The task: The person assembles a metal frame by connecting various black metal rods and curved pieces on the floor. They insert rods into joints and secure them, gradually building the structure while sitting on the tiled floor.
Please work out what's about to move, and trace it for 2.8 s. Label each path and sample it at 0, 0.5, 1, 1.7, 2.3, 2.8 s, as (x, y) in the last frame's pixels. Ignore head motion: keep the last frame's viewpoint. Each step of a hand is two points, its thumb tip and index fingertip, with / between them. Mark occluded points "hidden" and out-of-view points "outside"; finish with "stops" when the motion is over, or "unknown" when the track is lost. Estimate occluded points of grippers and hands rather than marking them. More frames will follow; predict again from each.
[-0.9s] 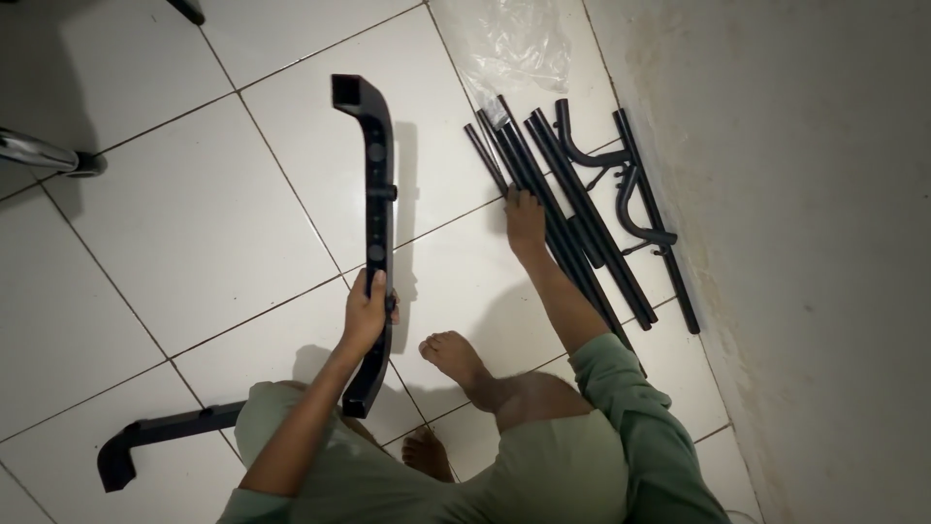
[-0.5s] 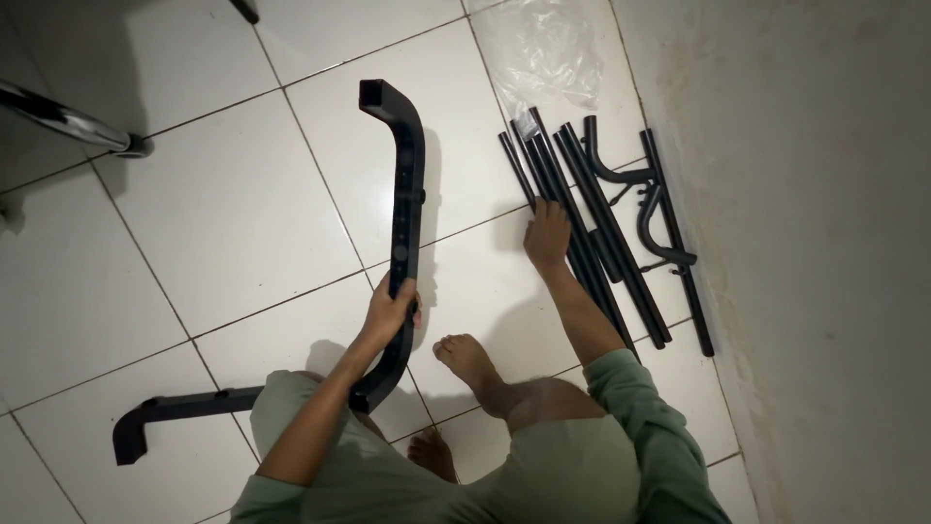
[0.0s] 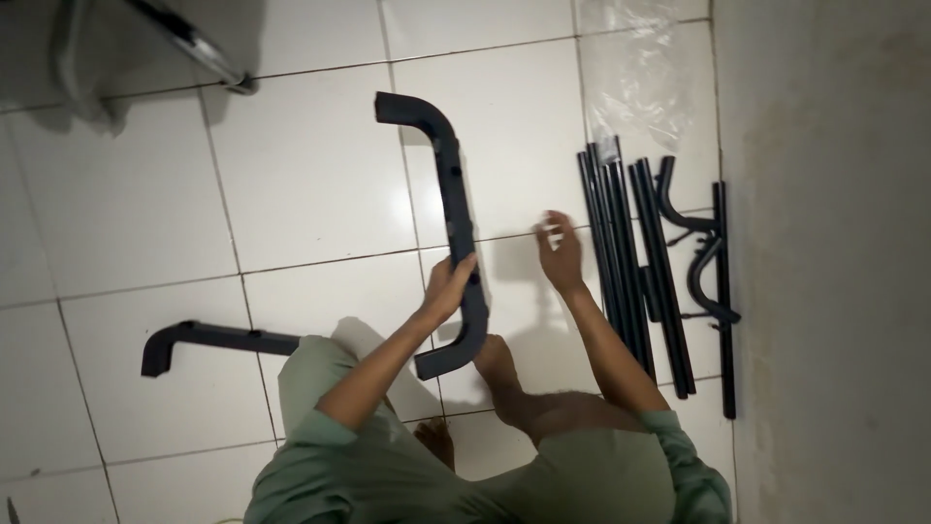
black curved square-tube base: (458, 226) (510, 196) (571, 235) (577, 214) stops
black curved square-tube base: (262, 342) (262, 342) (233, 330) (524, 224) (540, 215) (536, 214)
left hand: (473, 255)/(475, 267) (370, 255)/(350, 254) (290, 316)/(253, 341) (530, 285)/(515, 255) (547, 277)/(529, 247) (501, 266)/(496, 247)
right hand: (537, 227)/(548, 210) (504, 218)/(516, 207) (561, 257)/(584, 243) (529, 306)/(548, 274) (540, 306)/(564, 281) (567, 326)/(594, 308)

